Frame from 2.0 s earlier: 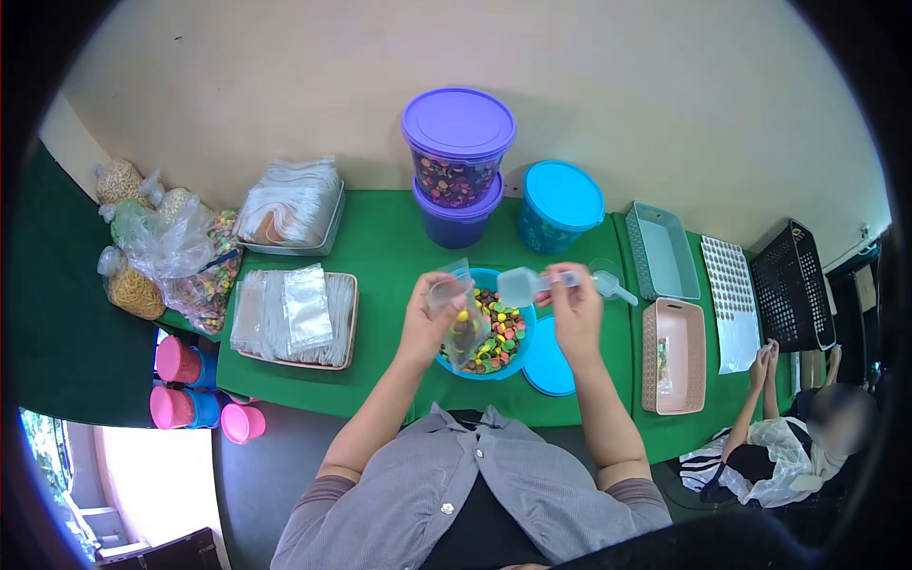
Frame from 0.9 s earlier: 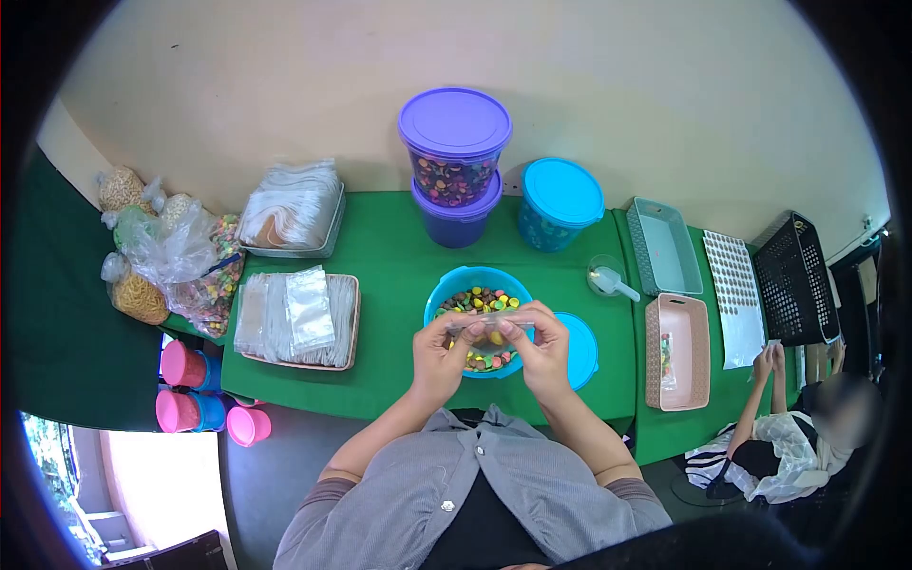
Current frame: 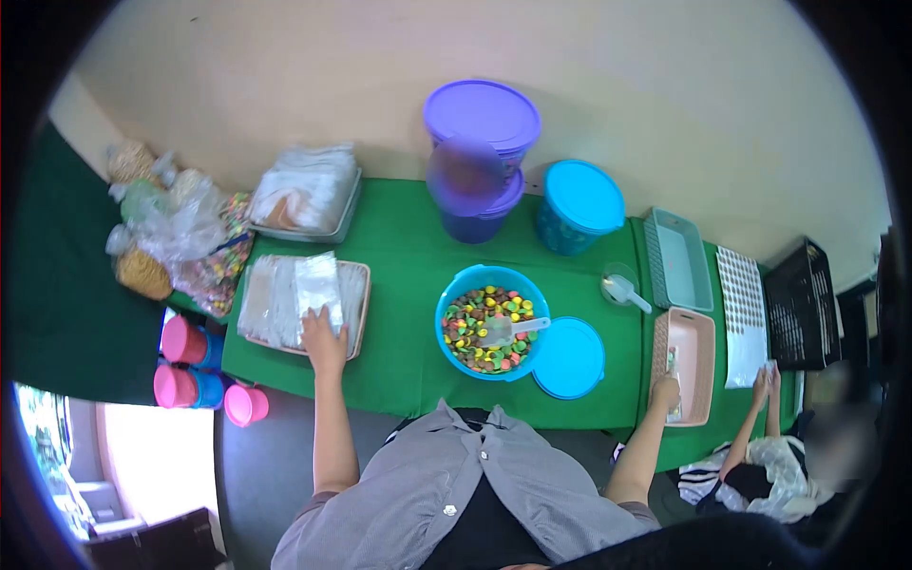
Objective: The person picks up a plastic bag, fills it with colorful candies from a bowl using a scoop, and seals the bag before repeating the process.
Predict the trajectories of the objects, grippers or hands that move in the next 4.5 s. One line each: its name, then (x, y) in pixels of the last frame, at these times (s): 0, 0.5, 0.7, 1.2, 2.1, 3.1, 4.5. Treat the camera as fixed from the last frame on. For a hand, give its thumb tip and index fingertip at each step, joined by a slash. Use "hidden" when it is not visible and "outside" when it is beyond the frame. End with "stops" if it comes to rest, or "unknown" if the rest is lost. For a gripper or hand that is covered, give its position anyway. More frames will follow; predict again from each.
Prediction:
translucent plastic scoop: (507, 329) (507, 329) (507, 329) (507, 329) (507, 329) (504, 330) (483, 318)
clear zip bag: (318, 291) (318, 288) (369, 275) (444, 347) (462, 356) (386, 347) (421, 322)
left hand: (342, 329)/(320, 308) (315, 315)/(317, 305) (332, 309)/(337, 304) (449, 337)/(406, 279) (478, 372)/(485, 336) (407, 338)/(377, 306) (447, 325)/(433, 305)
right hand: (667, 373)/(668, 383) (611, 291)/(616, 275) (510, 304)/(505, 290) (475, 358)/(472, 359) (493, 359)/(497, 343) (508, 334)/(511, 308) (487, 327)/(481, 314)

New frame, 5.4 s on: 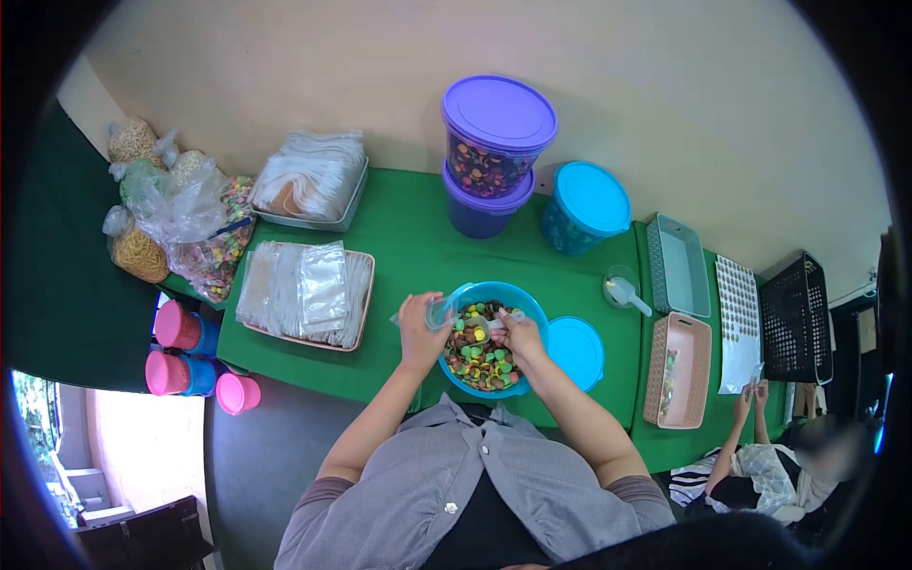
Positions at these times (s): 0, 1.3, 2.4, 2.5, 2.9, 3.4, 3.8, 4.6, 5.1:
translucent plastic scoop: (484, 328) (537, 345) (519, 335) (529, 324) (532, 351) (520, 366) hidden hidden hidden
clear zip bag: (433, 315) (494, 343) (454, 321) (458, 323) (494, 347) (464, 329) (515, 367) (511, 384) (517, 394)
left hand: (450, 318)/(437, 297) (500, 366)/(501, 312) (464, 338)/(451, 298) (465, 338)/(452, 297) (499, 368)/(499, 316) (441, 306)/(445, 274) (503, 342)/(504, 329) (494, 345)/(497, 340) (501, 354)/(504, 350)
right hand: (501, 310)/(497, 317) (552, 337)/(559, 325) (553, 312)/(540, 319) (573, 302)/(558, 310) (555, 364)/(554, 356) (535, 362)/(539, 350) (514, 347)/(510, 333) (519, 351)/(518, 349) (516, 359)/(517, 348)

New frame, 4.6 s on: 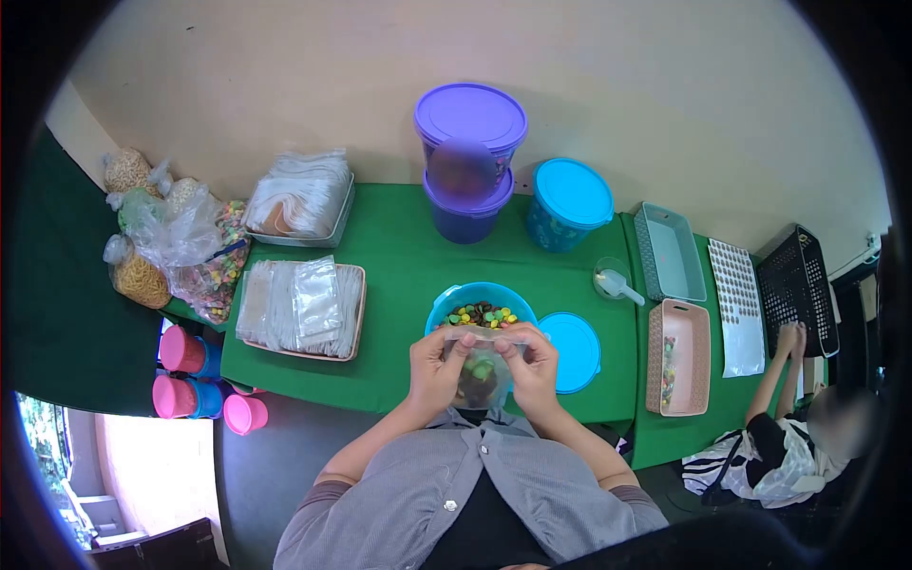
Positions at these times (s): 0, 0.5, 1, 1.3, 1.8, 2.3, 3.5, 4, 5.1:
translucent plastic scoop: hidden hidden hidden (519, 352) (519, 352) (519, 352) (519, 352) (519, 352) (501, 346)
clear zip bag: (480, 369) (485, 377) (492, 379) (647, 331) (667, 360) (670, 368) stops
clear zip bag: (316, 295) (316, 295) (316, 295) (316, 295) (324, 294) (481, 313) (469, 354) (444, 353) (409, 315)
left hand: (473, 339)/(476, 335) (480, 347)/(484, 343) (474, 344)/(482, 345) (361, 297)/(346, 281) (337, 331)/(330, 316) (453, 358)/(464, 341) (473, 372)/(475, 316) (471, 366)/(438, 331) (429, 314)/(408, 300)
right hand: (498, 343)/(498, 341) (494, 350)/(495, 340) (521, 345)/(504, 344) (686, 322)/(679, 311) (663, 352)/(668, 363) (497, 312)/(481, 312) (484, 351)/(486, 349) (460, 375)/(460, 311) (515, 356)/(520, 345)

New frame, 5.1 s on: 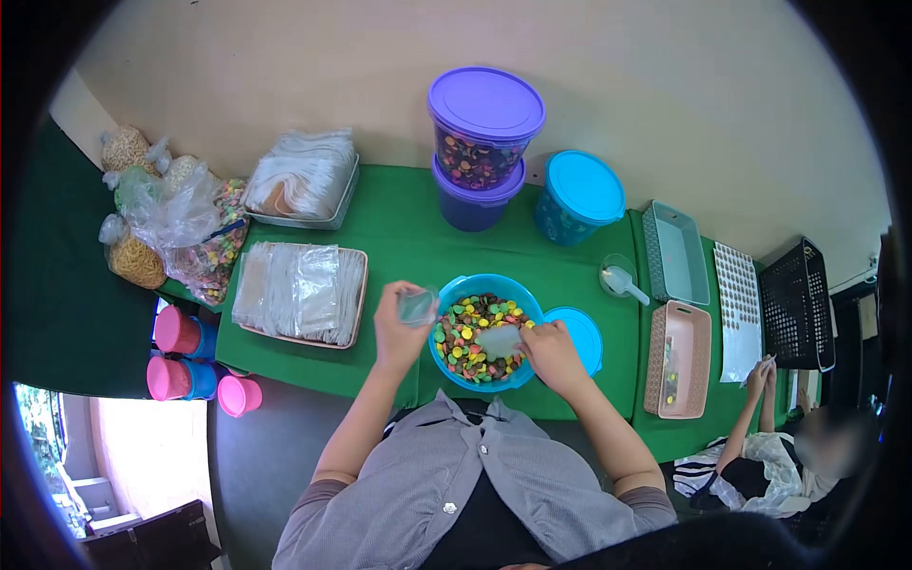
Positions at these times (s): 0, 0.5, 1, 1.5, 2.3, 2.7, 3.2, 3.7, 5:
translucent plastic scoop: (507, 341) (481, 342) (480, 323) (483, 317) (563, 312) (541, 310) (525, 316) (504, 333) (545, 313)
clear zip bag: (416, 308) (436, 311) (433, 310) (418, 305) (513, 323) (516, 326) (446, 297) (437, 293) (488, 323)
left hand: (437, 307)/(415, 291) (449, 310)/(434, 297) (446, 308)/(430, 296) (439, 301)/(414, 289) (527, 350)/(513, 295) (529, 354)/(515, 305) (474, 298)/(444, 272) (465, 298)/(435, 267) (499, 344)/(492, 296)
right hand: (521, 352)/(527, 341) (482, 349)/(493, 349) (490, 316)/(488, 317) (519, 305)/(507, 310) (618, 293)/(602, 299) (550, 294)/(556, 301) (531, 305)/(534, 307) (508, 314)/(509, 318) (596, 297)/(588, 297)

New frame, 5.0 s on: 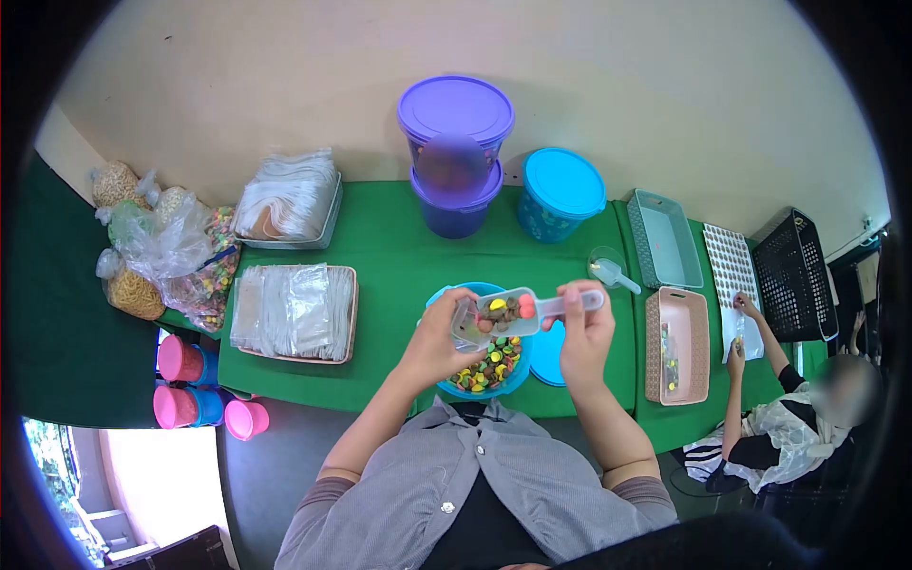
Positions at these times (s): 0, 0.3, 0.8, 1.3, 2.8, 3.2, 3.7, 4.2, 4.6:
translucent plastic scoop: (523, 311) (540, 311) (493, 333) stops
clear zip bag: (469, 325) (463, 325) (453, 319) (472, 350) (566, 330) (677, 337) stops
clear zip bag: hidden hidden (311, 300) (311, 300) (311, 300) (311, 300) (312, 302) (465, 295) (445, 316)
left hand: (484, 345)/(472, 299) (486, 345)/(470, 296) (425, 292)/(437, 267) (451, 312)/(476, 283) (488, 323)/(503, 315) (335, 295)/(326, 284) (318, 323)/(316, 315) (431, 327)/(439, 312) (457, 324)/(438, 288)
right hand: (570, 290)/(564, 291) (572, 317)/(575, 310) (514, 319)/(522, 304) (491, 328)/(494, 329) (603, 298)/(588, 294) (684, 350)/(687, 352) (648, 292)/(679, 289) (478, 310)/(476, 313) (489, 319)/(501, 305)

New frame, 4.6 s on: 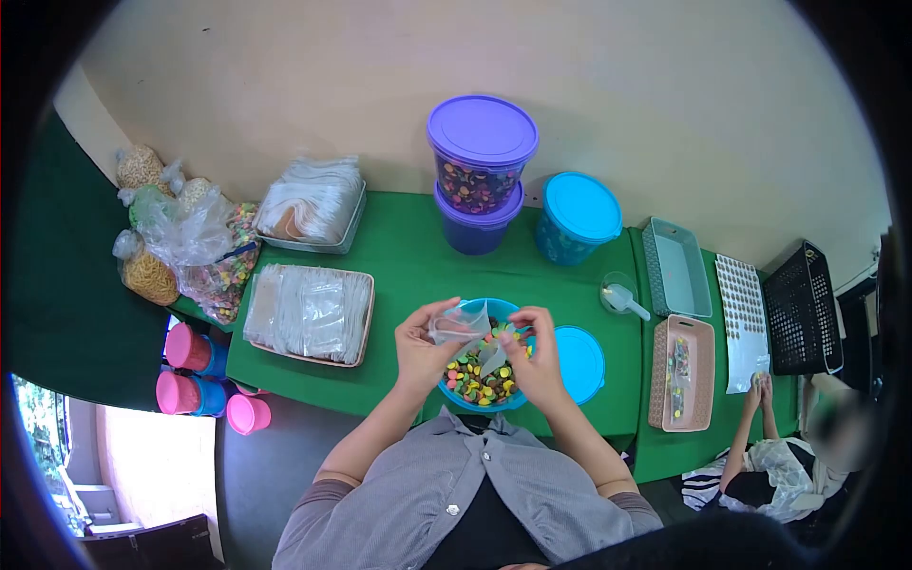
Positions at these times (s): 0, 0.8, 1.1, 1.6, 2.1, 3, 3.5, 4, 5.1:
translucent plastic scoop: (497, 356) (497, 356) (497, 356) (494, 353) (476, 313) (467, 329) (474, 338) (532, 321) (527, 326)
clear zip bag: (462, 326) (469, 350) (455, 342) (399, 315) (429, 326) (429, 321) (422, 317) (445, 307) (503, 340)
left hand: (471, 336)/(456, 300) (490, 362)/(482, 331) (486, 354)/(462, 324) (422, 308)/(395, 294) (449, 325)/(432, 313) (447, 325)/(432, 313) (441, 321)/(421, 307) (472, 314)/(449, 286) (514, 361)/(501, 322)
right hand: (502, 333)/(515, 320) (493, 359)/(506, 313) (463, 391)/(474, 315) (505, 352)/(506, 339) (509, 328)/(505, 319) (470, 330)/(471, 331) (499, 317)/(490, 324) (583, 302)/(565, 299) (548, 309)/(548, 308)

